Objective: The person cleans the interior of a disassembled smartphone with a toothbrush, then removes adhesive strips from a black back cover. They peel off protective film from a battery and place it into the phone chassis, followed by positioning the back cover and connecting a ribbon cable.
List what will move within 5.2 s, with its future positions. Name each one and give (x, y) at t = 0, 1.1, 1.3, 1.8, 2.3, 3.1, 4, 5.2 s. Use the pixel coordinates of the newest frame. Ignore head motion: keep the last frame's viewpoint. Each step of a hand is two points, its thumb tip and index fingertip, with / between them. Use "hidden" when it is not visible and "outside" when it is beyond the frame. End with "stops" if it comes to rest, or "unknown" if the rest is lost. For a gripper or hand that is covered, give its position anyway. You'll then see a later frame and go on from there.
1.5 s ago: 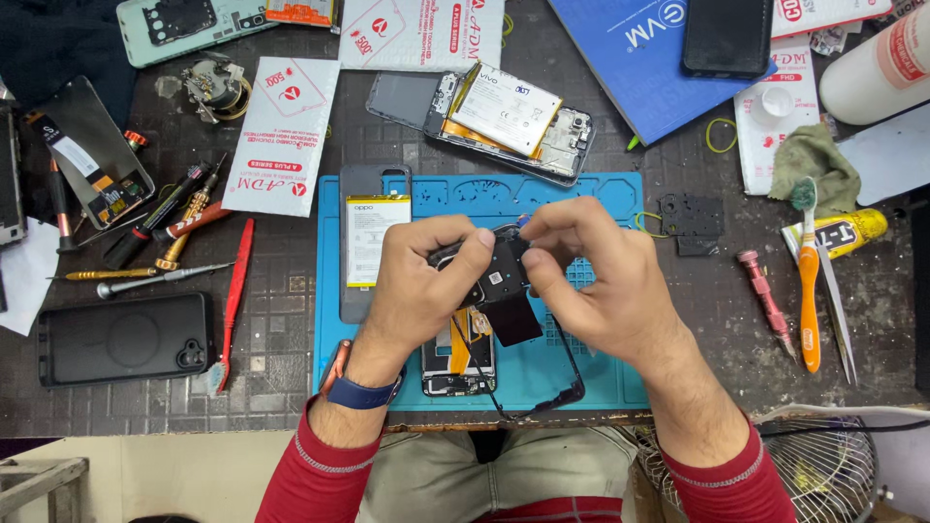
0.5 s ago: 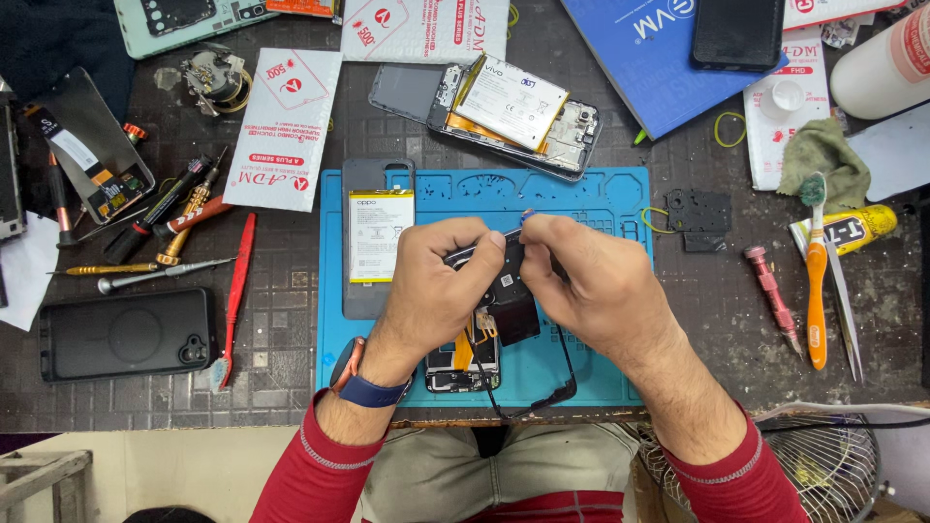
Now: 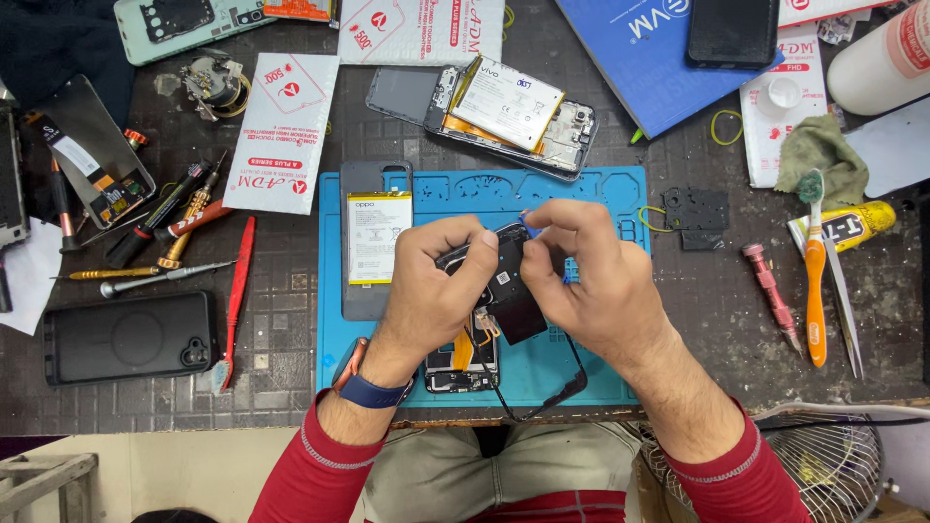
blue pry tool: (530, 225) (530, 218) (533, 219) (531, 214) (530, 215) (549, 258) stops
left hand: (492, 237)/(488, 263) (505, 274)/(483, 285) (507, 274)/(480, 285) (503, 268)/(481, 284) (504, 270)/(487, 286) (481, 254)/(470, 280) (509, 324)/(467, 309) (513, 293)/(480, 290)
right hand: (529, 242)/(548, 216) (525, 255)/(534, 236) (524, 255)/(536, 243) (530, 255)/(540, 234) (547, 258)/(543, 232) (708, 218)/(678, 249) (530, 266)/(540, 260) (555, 291)/(554, 285)

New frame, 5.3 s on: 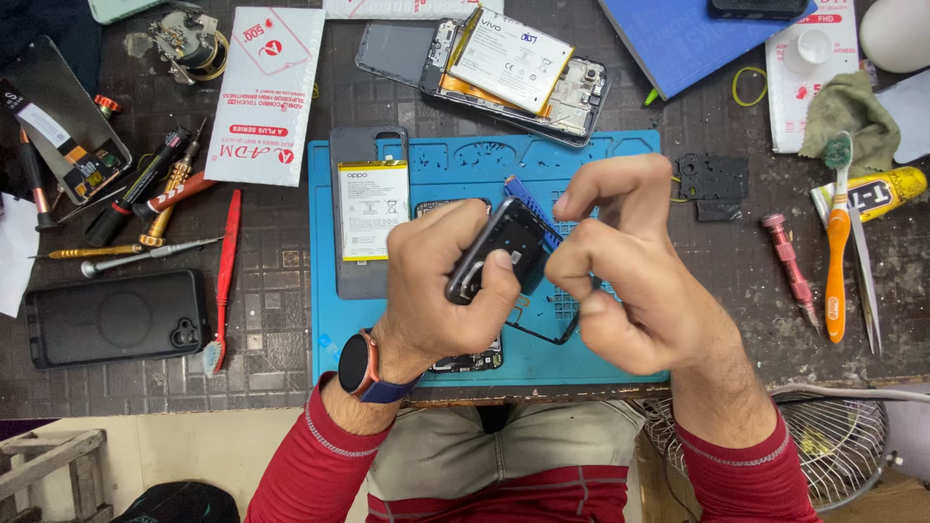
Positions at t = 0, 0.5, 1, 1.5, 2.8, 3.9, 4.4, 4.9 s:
black phone mid-frame with camera cover: (516, 273) (519, 282) (518, 286) (528, 281) (487, 240) (492, 238) (482, 223) (483, 223)
left hand: (509, 257)/(472, 266) (462, 246)/(452, 259) (467, 256)/(444, 265) (464, 236)/(447, 253) (452, 213)/(433, 224) (448, 207)/(429, 224) (380, 197)/(400, 167) (379, 197)/(399, 159)
right hand: (591, 295)/(583, 288) (727, 249)/(730, 257) (600, 209)/(595, 175) (584, 219)/(548, 211) (565, 225)/(568, 211) (635, 212)/(629, 213) (668, 193)/(643, 218) (675, 185)/(651, 211)

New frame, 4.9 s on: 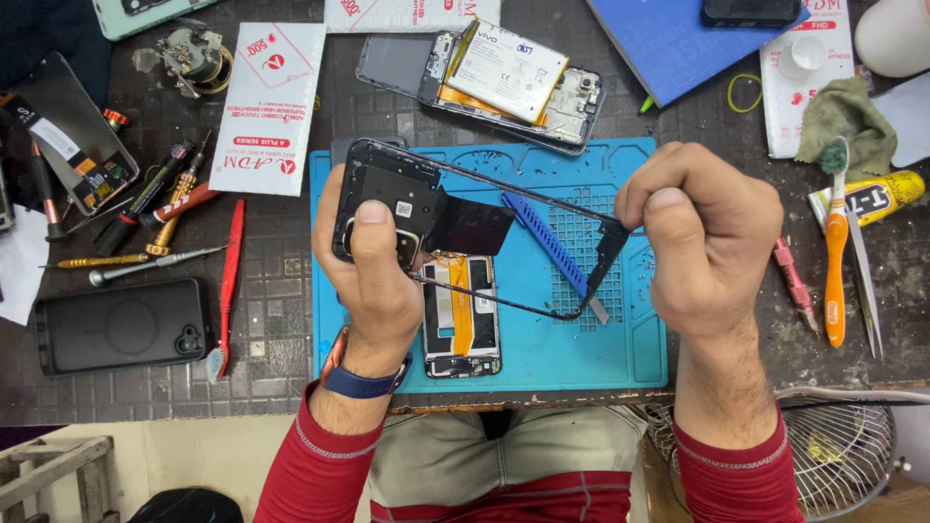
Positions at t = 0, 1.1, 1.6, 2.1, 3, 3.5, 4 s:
left hand: (374, 206)/(393, 168) (405, 209)/(406, 217) (408, 209)/(409, 220) (421, 208)/(411, 221) (408, 194)/(408, 209) (410, 198)/(409, 212) (426, 200)/(415, 216)
right hand: (663, 189)/(640, 216) (601, 222)/(603, 219) (608, 211)/(599, 200) (600, 228)/(598, 217) (605, 203)/(619, 197) (595, 221)/(595, 206) (584, 239)/(589, 223)

